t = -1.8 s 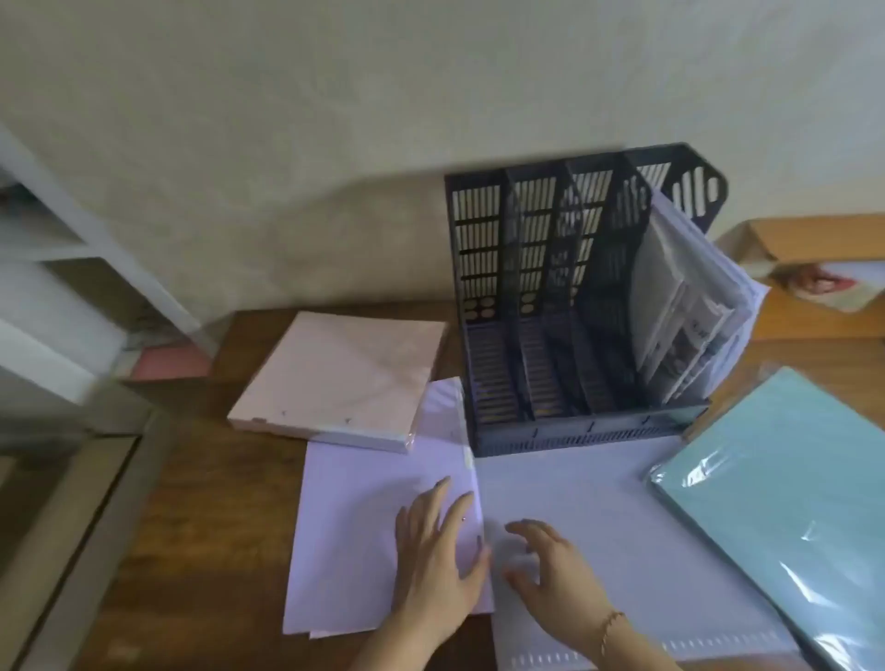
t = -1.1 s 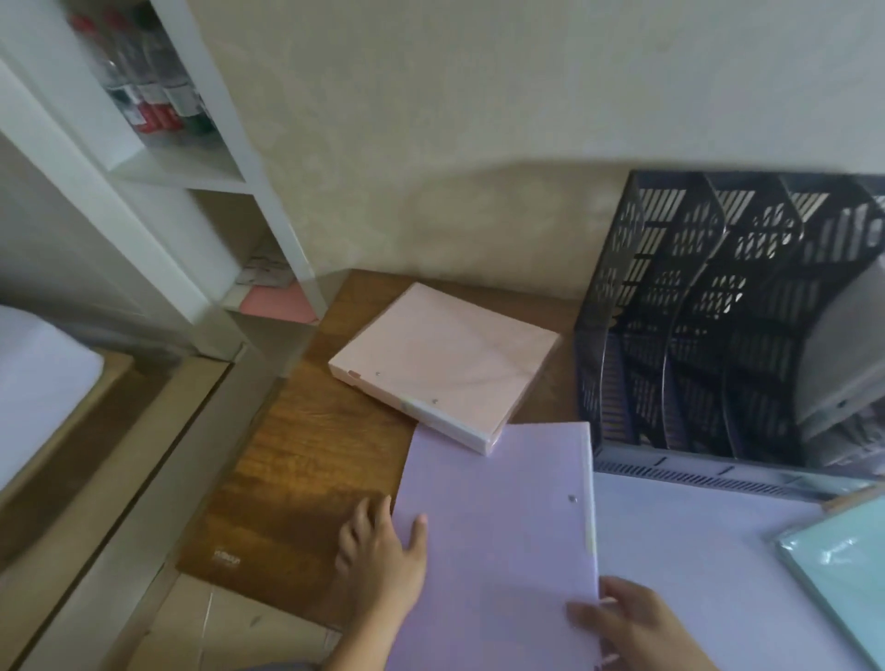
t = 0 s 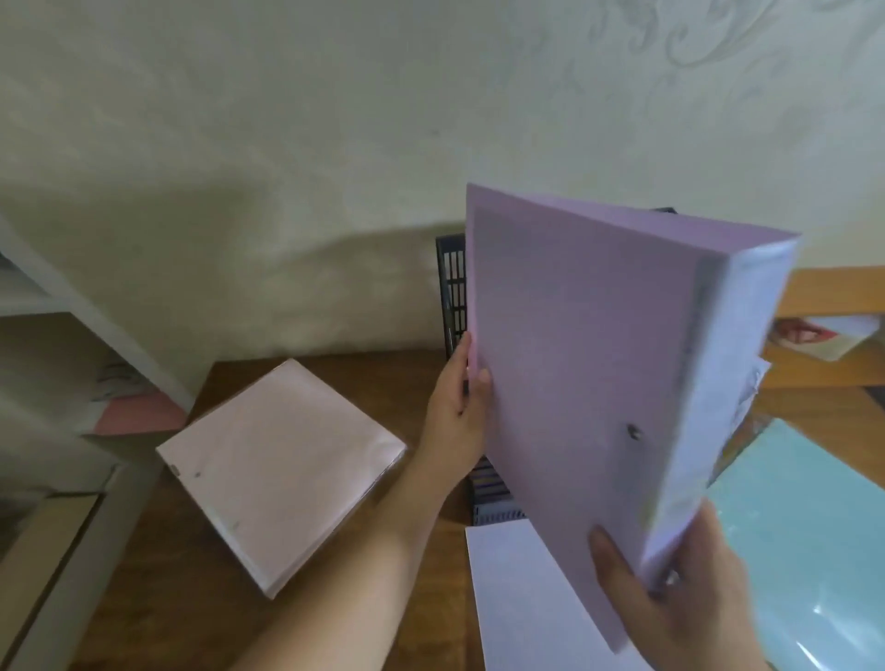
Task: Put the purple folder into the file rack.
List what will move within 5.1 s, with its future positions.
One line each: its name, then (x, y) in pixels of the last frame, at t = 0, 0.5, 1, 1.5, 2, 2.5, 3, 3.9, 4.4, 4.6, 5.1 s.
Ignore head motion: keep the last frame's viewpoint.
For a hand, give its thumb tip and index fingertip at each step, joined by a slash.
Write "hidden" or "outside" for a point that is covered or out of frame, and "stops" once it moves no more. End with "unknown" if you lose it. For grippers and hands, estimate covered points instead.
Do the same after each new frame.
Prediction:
purple ring binder: hidden (513, 352) (516, 328) (459, 358) (498, 363) (528, 366) (520, 331) (477, 351) (523, 380) (481, 355) (477, 348)

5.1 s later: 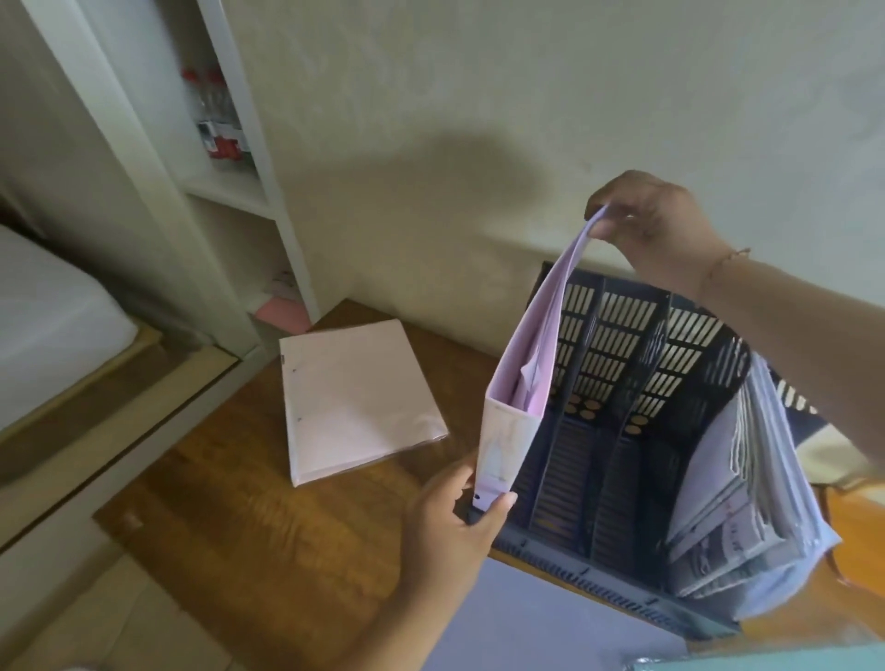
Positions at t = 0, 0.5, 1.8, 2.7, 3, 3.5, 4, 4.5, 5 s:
purple ring binder: (526, 367) (526, 341) (556, 358) (533, 342) (538, 353) (545, 364) (542, 387) (554, 361) (544, 340)
left hand: (518, 502)/(492, 461) (503, 489)/(480, 474) (522, 485)/(497, 445) (499, 479)/(487, 461) (506, 485)/(497, 466) (522, 482)/(509, 462) (545, 485)/(515, 455) (541, 500)/(511, 481) (544, 481)/(510, 443)
right hand: (593, 227)/(585, 215) (586, 219)/(606, 218) (568, 317)/(551, 299) (513, 361)/(518, 297) (524, 357)/(529, 300) (534, 368)/(528, 322) (530, 405)/(523, 360) (584, 281)/(576, 247) (581, 265)/(601, 249)

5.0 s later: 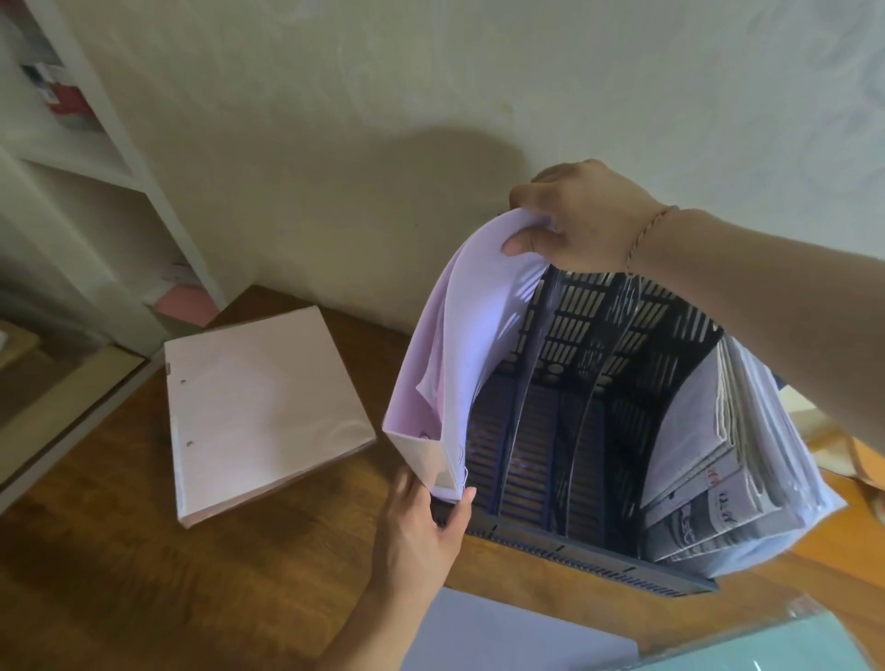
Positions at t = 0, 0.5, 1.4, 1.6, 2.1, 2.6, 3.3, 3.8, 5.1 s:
purple ring binder: (456, 346) (444, 348) (490, 350) (469, 356) (479, 381) (472, 354) (491, 364) (482, 369) (494, 368)
black plastic file rack: (588, 408) (588, 408) (588, 408) (588, 408) (588, 408) (588, 408) (594, 392) (600, 391) (592, 403)
left hand: (478, 500)/(439, 455) (474, 502)/(437, 461) (481, 498)/(441, 452) (473, 492)/(438, 462) (480, 494)/(447, 463) (425, 487)/(427, 437) (496, 237)/(573, 230) (484, 232)/(528, 242) (429, 511)/(432, 474)
right hand: (505, 239)/(528, 216) (507, 241)/(542, 224) (539, 252)/(531, 226) (540, 265)/(501, 225) (510, 309)/(474, 309) (590, 311)/(575, 251) (418, 473)/(461, 473) (419, 478)/(458, 470) (460, 522)/(466, 484)

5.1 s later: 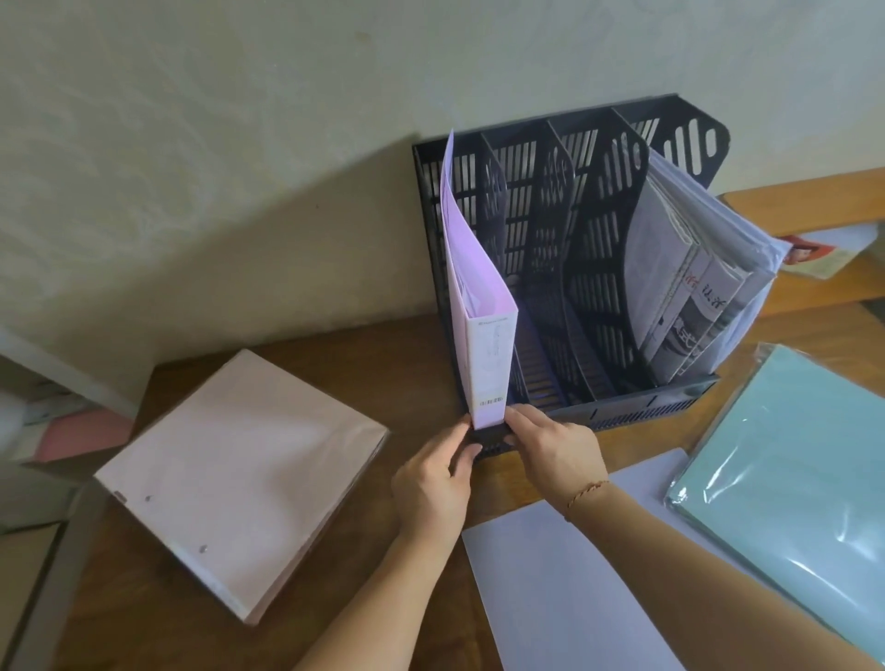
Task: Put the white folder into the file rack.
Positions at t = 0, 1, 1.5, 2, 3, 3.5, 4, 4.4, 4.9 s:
purple ring binder: (476, 291) (455, 284) stops
white translucent folder: (588, 588) hidden hidden hidden (541, 238) (525, 278) (524, 288) (527, 278) (521, 292)

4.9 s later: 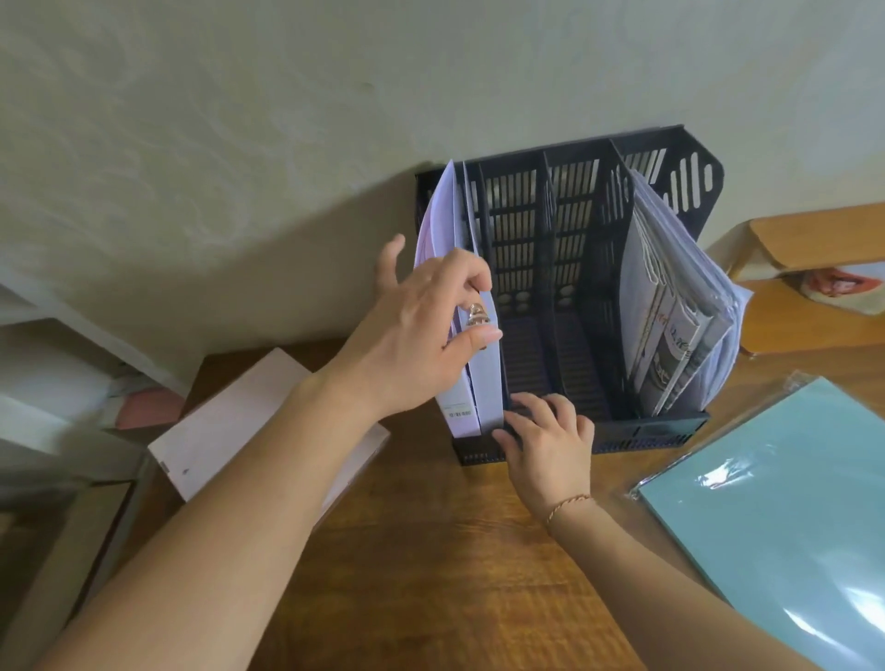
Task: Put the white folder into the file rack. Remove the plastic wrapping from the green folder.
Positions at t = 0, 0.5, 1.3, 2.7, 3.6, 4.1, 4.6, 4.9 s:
green folder in plastic wrap: (788, 526) (788, 526) (788, 526) (794, 622) outside (749, 663) (762, 665) (756, 666)
left hand: (493, 324)/(481, 296) (495, 360)/(491, 280) (515, 268)/(487, 226) (644, 591)/(631, 484) (566, 603)/(558, 602) (658, 559)/(623, 502) stops
right hand: (502, 431)/(507, 425) (504, 459)/(510, 430) (502, 460)/(511, 422) outside outside (877, 565)/outside outside outside

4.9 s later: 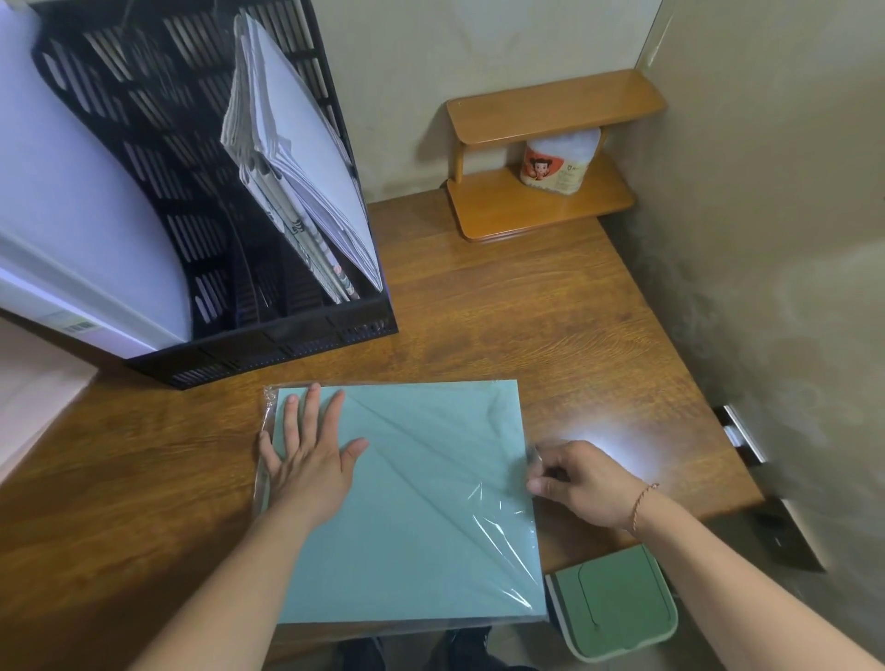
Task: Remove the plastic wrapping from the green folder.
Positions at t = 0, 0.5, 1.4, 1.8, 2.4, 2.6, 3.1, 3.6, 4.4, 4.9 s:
green folder in plastic wrap: (404, 498) (414, 495) (407, 502) (411, 508) (406, 493) (407, 494) (411, 488) (413, 477) (412, 492) (405, 476)
left hand: (356, 432)/(335, 390) (361, 429)/(340, 389) (359, 429)/(341, 390) (360, 431)/(343, 390) (357, 425)/(336, 387) (358, 425)/(337, 387) (357, 418)/(334, 384) (356, 415)/(330, 382) (360, 419)/(336, 384) (265, 463)/(263, 465)
right hand: (527, 483)/(538, 494) (535, 455)/(542, 481) (541, 567)/(535, 552) (550, 544)/(548, 556) (550, 556)/(553, 566) (559, 547)/(556, 550) (543, 565)/(544, 528) (534, 528)/(568, 506) (520, 591)/(486, 582) (556, 486)/(551, 464)

